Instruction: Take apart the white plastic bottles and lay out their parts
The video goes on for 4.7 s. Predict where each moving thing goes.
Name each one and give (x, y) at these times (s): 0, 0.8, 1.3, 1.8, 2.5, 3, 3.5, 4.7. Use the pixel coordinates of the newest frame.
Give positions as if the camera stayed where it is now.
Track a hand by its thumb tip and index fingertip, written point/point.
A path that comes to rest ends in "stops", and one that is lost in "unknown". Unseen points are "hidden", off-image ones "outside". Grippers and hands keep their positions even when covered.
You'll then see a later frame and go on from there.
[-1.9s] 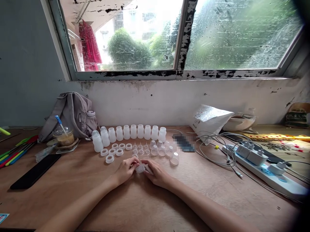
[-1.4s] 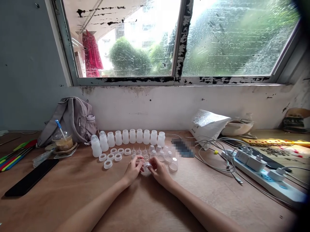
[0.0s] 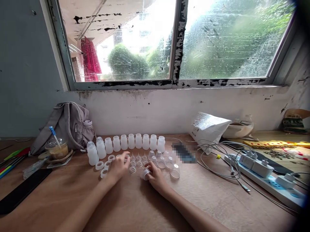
white plastic bottle: (109, 146) (122, 149) (137, 173) (136, 174) (135, 176) (137, 179) (137, 181) (135, 176)
white screw ring with clear nipple: (146, 173) (146, 165) (148, 162) (142, 170) (142, 171) (143, 176) (144, 178) (142, 174)
clear bottle cap: (175, 172) (175, 172) (175, 172) (175, 172) (175, 172) (175, 172) (175, 172) (170, 163)
left hand: (129, 158)/(129, 154) (124, 151)/(125, 149) (139, 176)/(138, 164) (140, 178)/(138, 166) (140, 178)/(138, 168) (144, 190)/(140, 172) (144, 190)/(141, 173) (142, 184)/(137, 171)
right hand: (149, 174)/(145, 169) (151, 163)/(145, 159) (153, 161)/(152, 151) (146, 172)/(147, 165) (148, 167)/(147, 166) (147, 168)/(155, 177) (146, 171)/(152, 178) (167, 164)/(166, 162)

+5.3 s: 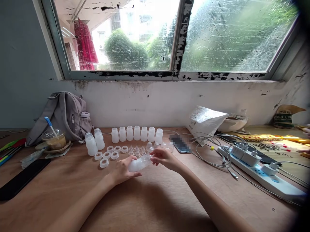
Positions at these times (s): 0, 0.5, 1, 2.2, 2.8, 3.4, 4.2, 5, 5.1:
white plastic bottle: (135, 166) (136, 167) (139, 161) (116, 137) (108, 139) stops
white screw ring with clear nipple: (142, 163) (142, 164) (142, 154) (114, 129) (107, 131) stops
clear bottle cap: (147, 159) (146, 163) (143, 151) (114, 125) (106, 128) stops
white screw ring: (104, 163) (104, 163) (104, 163) (104, 163) (104, 163) (105, 160) (133, 154) (136, 167) (136, 166)
clear silicone nipple: hidden hidden hidden (132, 159) (132, 159) (132, 159) (136, 167) stops
left hand: (141, 175)/(138, 161) (143, 175)/(137, 161) (141, 166)/(139, 155) (117, 124)/(114, 123) (108, 128)/(106, 125) (111, 161)/(108, 161) (136, 156)/(136, 151) (140, 171)/(139, 163) (139, 171)/(139, 163)
right hand: (151, 159)/(150, 157) (148, 162)/(149, 161) (149, 154)/(145, 147) (148, 156)/(146, 158) (146, 159)/(145, 161) (139, 162)/(138, 161) (137, 169)/(136, 164) (145, 164)/(140, 164) (145, 165)/(140, 164)

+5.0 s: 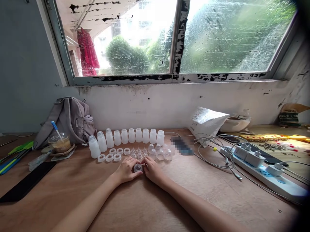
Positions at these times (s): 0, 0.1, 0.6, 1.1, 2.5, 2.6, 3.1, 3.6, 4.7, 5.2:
white plastic bottle: (117, 138) (117, 138) (117, 138) (117, 138) (117, 138) (117, 138) (117, 138) (118, 139) (132, 164) (131, 164)
white screw ring: (138, 168) (138, 168) (138, 169) (139, 166) (140, 161) stops
clear silicone nipple: (138, 167) (138, 166) (138, 167) (138, 167) (141, 164) (140, 162) stops
left hand: (142, 173)/(141, 165) (142, 173)/(141, 165) (140, 166)/(139, 164) (138, 159)/(138, 159) (137, 162)/(139, 158) (134, 159)/(136, 158) (128, 147)/(129, 146) (121, 138)/(120, 137) (135, 169)/(136, 157) (134, 169)/(135, 157)
right hand: (147, 166)/(142, 165) (147, 166)/(142, 165) (147, 167)/(141, 165) (142, 165)/(141, 164) (143, 159)/(140, 158) (144, 158)/(140, 157) (143, 159)/(143, 162) (143, 159)/(144, 161) (145, 158)/(145, 158) (145, 157)/(145, 161)

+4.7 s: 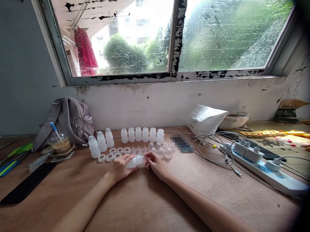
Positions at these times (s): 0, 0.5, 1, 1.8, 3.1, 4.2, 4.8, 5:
white screw ring: (139, 160) (138, 161) (138, 163) (141, 168) (138, 159) (141, 160) (140, 155) (137, 156)
clear silicone nipple: (143, 159) (142, 160) (142, 163) (146, 168) (142, 157) (144, 157) (141, 151) (138, 151)
clear bottle cap: (168, 153) (168, 153) (168, 153) (168, 153) (147, 154) (145, 157) (141, 150) (138, 151)
left hand: (135, 168)/(136, 156) (134, 169)/(135, 156) (135, 170)/(136, 157) (137, 175)/(139, 162) (134, 167)/(134, 155) (137, 167)/(136, 157) (139, 166)/(136, 153) (139, 167)/(134, 157)
right hand: (145, 157)/(145, 157) (145, 156)/(145, 160) (141, 166)/(140, 159) (142, 171)/(142, 165) (150, 154)/(149, 151) (146, 157)/(146, 153) (146, 158)/(145, 147) (146, 158)/(145, 151)

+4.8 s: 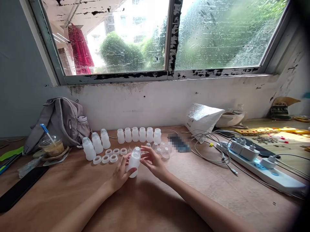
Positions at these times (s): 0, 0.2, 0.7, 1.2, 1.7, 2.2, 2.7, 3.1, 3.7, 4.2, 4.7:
white plastic bottle: (133, 168) (132, 168) (134, 168) (118, 137) (114, 138) stops
white screw ring: (136, 157) (133, 157) (132, 157) (116, 129) (112, 131) stops
clear bottle cap: (137, 151) (134, 152) (131, 152) (115, 125) (111, 128) stops
white screw ring: (114, 158) (114, 158) (114, 158) (114, 158) (114, 158) (114, 158) (114, 158) (113, 159) (129, 163) (132, 169) (133, 169)
clear silicone nipple: hidden hidden hidden (137, 156) (137, 156) (137, 156) (137, 156) (136, 156) (132, 170) (133, 167) (133, 167)
left hand: (135, 168)/(132, 155) (135, 169)/(130, 158) (132, 156)/(132, 146) (118, 125)/(116, 123) (113, 128)/(111, 127) (113, 128)/(111, 125) (119, 159)/(118, 156) (116, 159)/(115, 158) (130, 166)/(130, 159) (134, 174)/(134, 160) (133, 167)/(134, 165)
right hand: (142, 160)/(141, 148) (142, 159)/(141, 152) (142, 161)/(140, 156) (146, 157)/(143, 155) (145, 158)/(142, 157) (145, 158)/(143, 157) (143, 163)/(140, 155) (141, 166)/(137, 157) (141, 163)/(136, 161) stops

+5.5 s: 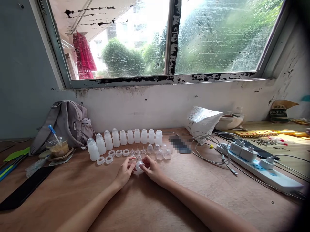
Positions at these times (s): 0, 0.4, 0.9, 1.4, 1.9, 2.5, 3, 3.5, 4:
white plastic bottle: (123, 138) (123, 138) (123, 138) (123, 138) (123, 138) (123, 138) (124, 137) (132, 161) (133, 167)
clear silicone nipple: (138, 167) (140, 169) (142, 169) (143, 169) (138, 166) (140, 164) (141, 164) (144, 160) (142, 161)
left hand: (136, 162)/(137, 160) (139, 169)/(141, 165) (138, 174)/(140, 167) (139, 173)/(141, 168) (134, 164)/(134, 163) (126, 149)/(127, 145) (127, 138)/(128, 137) (135, 165)/(138, 160) (137, 170)/(136, 159)
right hand: (141, 164)/(142, 164) (143, 166)/(144, 164) (144, 167)/(144, 165) (143, 169)/(143, 166) (140, 164)/(140, 164) (142, 161)/(144, 163) (143, 161)/(145, 162) (145, 159)/(146, 159) (145, 159)/(144, 160)

